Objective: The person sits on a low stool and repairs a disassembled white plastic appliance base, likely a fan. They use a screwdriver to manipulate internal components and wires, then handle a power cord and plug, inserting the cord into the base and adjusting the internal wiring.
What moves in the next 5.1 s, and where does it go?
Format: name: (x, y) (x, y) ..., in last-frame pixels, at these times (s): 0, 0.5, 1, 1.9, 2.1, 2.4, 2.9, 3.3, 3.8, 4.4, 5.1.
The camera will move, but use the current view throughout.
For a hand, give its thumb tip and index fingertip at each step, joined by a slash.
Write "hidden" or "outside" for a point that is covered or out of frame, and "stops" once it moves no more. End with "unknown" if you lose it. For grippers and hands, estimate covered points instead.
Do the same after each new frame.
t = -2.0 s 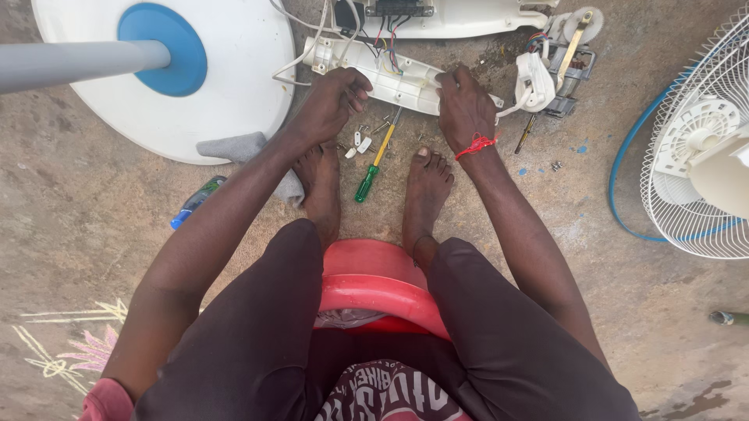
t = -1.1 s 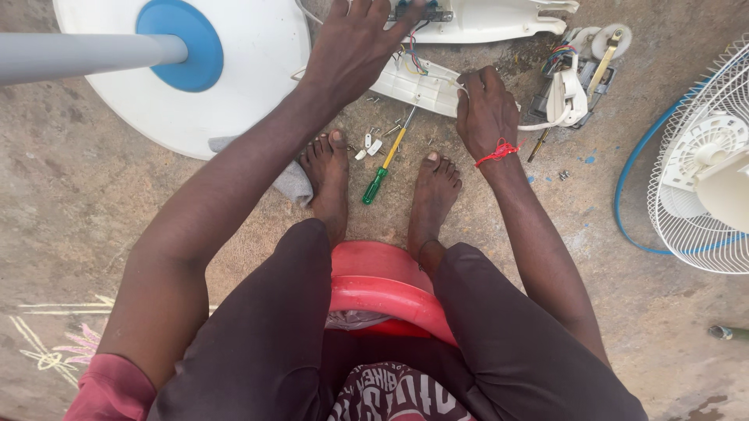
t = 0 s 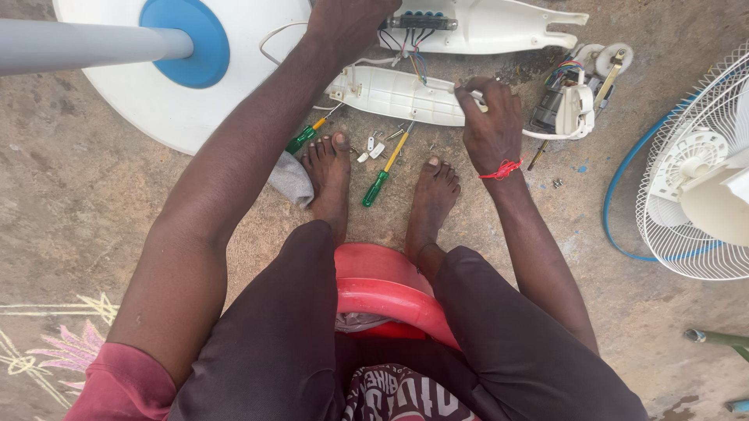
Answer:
white plastic housing half with collar: (407, 96) (413, 96) (420, 97) (433, 97) (437, 105) (437, 105) (437, 105) (437, 105) (437, 105) (437, 105) (392, 107)
white plastic housing half with switch block: (474, 26) (466, 36) (470, 39) (471, 59) stops
black capacitor: hidden hidden (386, 12) (452, 34) (461, 52) (465, 75) (449, 107) (443, 110) (439, 112) (440, 114) (450, 134)
white power cord: (480, 101) (472, 103) (478, 105) (476, 115) (494, 126) (494, 126) (489, 128) (483, 120) stops
left hand: (366, 24)/(380, 6) (367, 53)/(378, 46) (366, 37)/(382, 23) (433, 52)/(433, 48) (446, 63)/(447, 62) (458, 78)/(460, 73) (449, 79)/(439, 59) (419, 91)/(411, 72) (408, 130)/(409, 97) (407, 126)/(423, 108) (421, 114)/(405, 91)
right hand: (477, 100)/(459, 89) (468, 107)/(452, 89) (470, 106)/(457, 91) (463, 116)/(453, 100) (436, 151)/(436, 140) (478, 134)/(493, 101) (455, 112)/(453, 100) (453, 110)/(451, 102) (447, 107)/(447, 102) (435, 129)/(441, 109) (460, 143)/(449, 125)

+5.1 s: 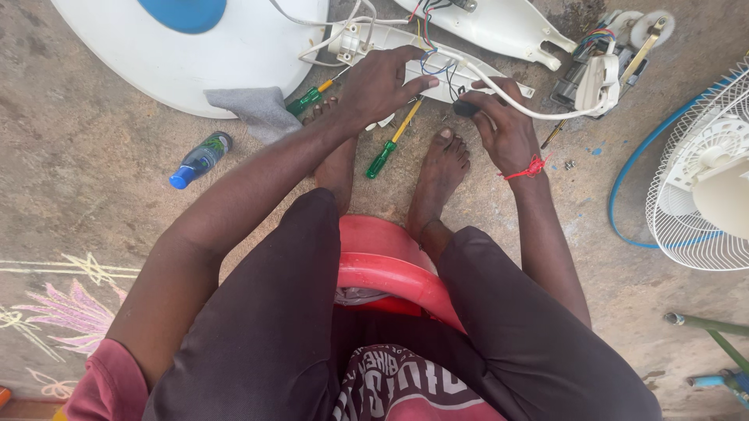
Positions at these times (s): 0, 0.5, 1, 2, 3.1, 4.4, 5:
white plastic housing half with collar: (424, 68) (430, 65) (421, 40) (434, 56) (439, 54) (436, 54) (431, 53)
black capacitor: (465, 108) (456, 92) (460, 72) (459, 76) stops
left hand: (435, 83)/(419, 57) (420, 74)/(405, 74) (432, 85)/(432, 70) (439, 105)/(426, 64) (428, 108)/(429, 65) (429, 110)/(441, 57) (429, 108)/(439, 64)
right hand: (474, 119)/(465, 98) (460, 109)/(461, 82) (449, 89)/(469, 64) (449, 88)/(470, 57) (449, 89)/(468, 58) stops

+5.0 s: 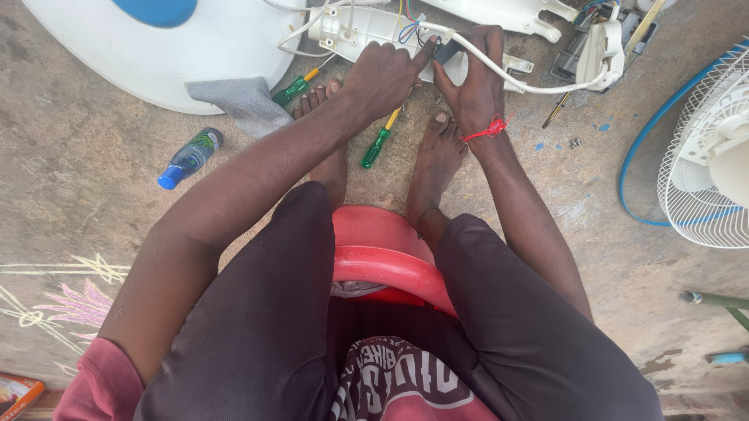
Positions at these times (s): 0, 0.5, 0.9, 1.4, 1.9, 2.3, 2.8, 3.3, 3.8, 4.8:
white plastic housing half with collar: (398, 36) (398, 39) (397, 37) (398, 38) (400, 40) (400, 39) (396, 36) (397, 37) (408, 52) (403, 34)
white power cord: (499, 71) (499, 71) (499, 71) (499, 71) (499, 71) (499, 71) (499, 71) (499, 71) (499, 71) (475, 67)
left hand: (420, 88)/(429, 38) (408, 80)/(434, 34) (418, 88)/(431, 35) (419, 86)/(436, 34) (413, 78)/(434, 35) (410, 78)/(435, 34) (417, 85)/(428, 33) (415, 86)/(427, 36) (401, 22)/(397, 9) (436, 78)/(438, 42)
right hand: (435, 69)/(456, 35) (437, 66)/(461, 35) (436, 65)/(458, 35) (438, 63)/(460, 37) (438, 62)/(462, 35) (436, 64)/(459, 39) (433, 66)/(458, 37) (433, 66)/(456, 37) (432, 73)/(461, 34) (468, 66)/(470, 38)

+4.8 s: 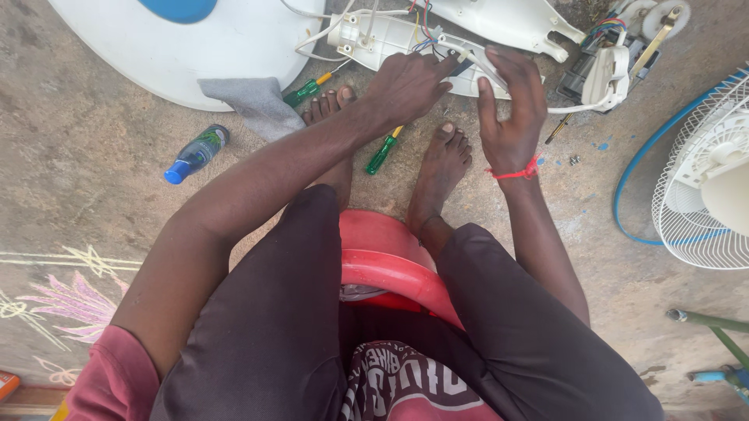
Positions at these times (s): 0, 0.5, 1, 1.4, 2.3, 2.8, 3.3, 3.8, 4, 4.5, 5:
white plastic housing half with collar: (419, 44) (431, 58) (426, 56) (415, 45) (421, 60) (428, 75) (429, 87) (423, 93) (424, 97) stops
black capacitor: (459, 67) (465, 70) (462, 75) (464, 82) (449, 88) (449, 83) (450, 84) (442, 90) stops
white power cord: (494, 80) (482, 50) (470, 63) (472, 72) (530, 108) (527, 104) (529, 106) (524, 110) stops
fan motor with white bracket: (617, 61) (617, 61) (611, 68) (615, 67) (610, 68) (610, 77) stops
left hand: (448, 89)/(452, 55) (434, 99)/(447, 63) (437, 101)/(444, 66) (462, 89)/(449, 69) (440, 98)/(444, 76) (431, 92)/(424, 74) (448, 43)/(449, 39) (445, 62)/(457, 62) (448, 72)/(447, 72) (441, 75)/(447, 75) (434, 78)/(436, 82)
right hand: (484, 79)/(489, 52) (489, 54)/(484, 42) (471, 62)/(478, 55) (474, 71)/(478, 62) (464, 81)/(466, 77) (466, 82)/(462, 71) (465, 83)/(464, 73) (458, 95)/(456, 78) (458, 92)/(456, 77) (453, 85)/(463, 76) (454, 85)/(463, 76)

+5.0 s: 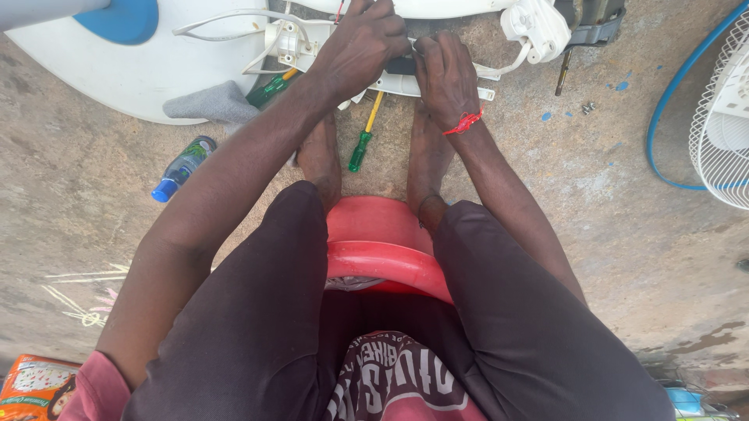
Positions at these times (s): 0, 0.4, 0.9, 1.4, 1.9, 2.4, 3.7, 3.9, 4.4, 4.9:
white plastic housing half with collar: (386, 77) (387, 77) (386, 77) (386, 78) (387, 76) (384, 75) (380, 73) (379, 73) (379, 74) (368, 56)
left hand: (392, 52)/(395, 55) (389, 50)/(398, 52) (391, 51)/(393, 53) (393, 47)/(396, 48) (397, 57)/(396, 54) (386, 59)/(396, 60) (378, 52)/(397, 57) (372, 52)/(399, 58) (378, 59)/(392, 59) (353, 92)/(333, 98)

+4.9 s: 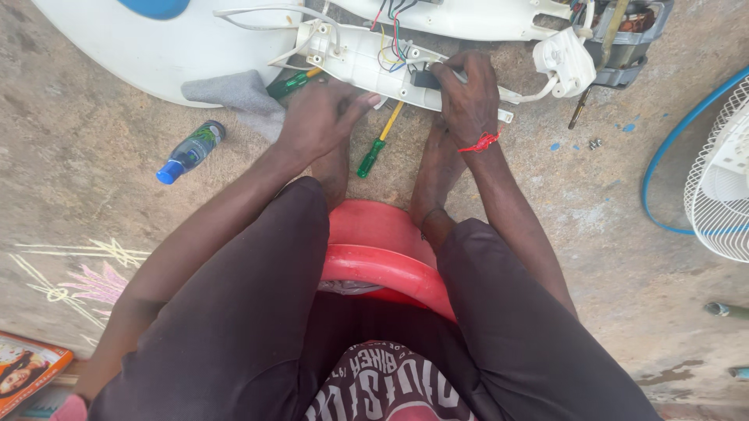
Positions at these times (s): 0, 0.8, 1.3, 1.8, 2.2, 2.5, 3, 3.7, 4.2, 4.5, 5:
white plastic housing half with collar: (393, 67) (409, 42) (415, 37) (399, 19) (400, 21) (401, 22) (403, 24) (403, 13) (426, 57) (424, 58) (418, 50)
black capacitor: (426, 80) (451, 72) (457, 67) (439, 48) stops
white power cord: (522, 98) (543, 99) (546, 97) (477, 55) (470, 45) (471, 46) stops
green and yellow screwdriver: (379, 141) (379, 141) (379, 141) (379, 141) (379, 141) (379, 141) (394, 129) (414, 30) (406, 31) (411, 25) (406, 17)
left hand: (375, 99)/(353, 103) (392, 75)/(389, 70) (403, 80)/(395, 59) (383, 45)/(391, 32) (376, 40)/(376, 45) (392, 122)/(389, 118) (392, 162)/(396, 157) (425, 44)/(431, 13) (418, 44)/(415, 12) (420, 38)/(414, 4) (415, 27)/outside
right hand: (445, 79)/(436, 68) (475, 78)/(461, 58) (481, 76)/(463, 51) (432, 95)/(451, 38) (429, 88)/(446, 33) (430, 87)/(449, 34) (434, 89)/(449, 36) (432, 87)/(447, 29) (428, 88)/(448, 35) stops

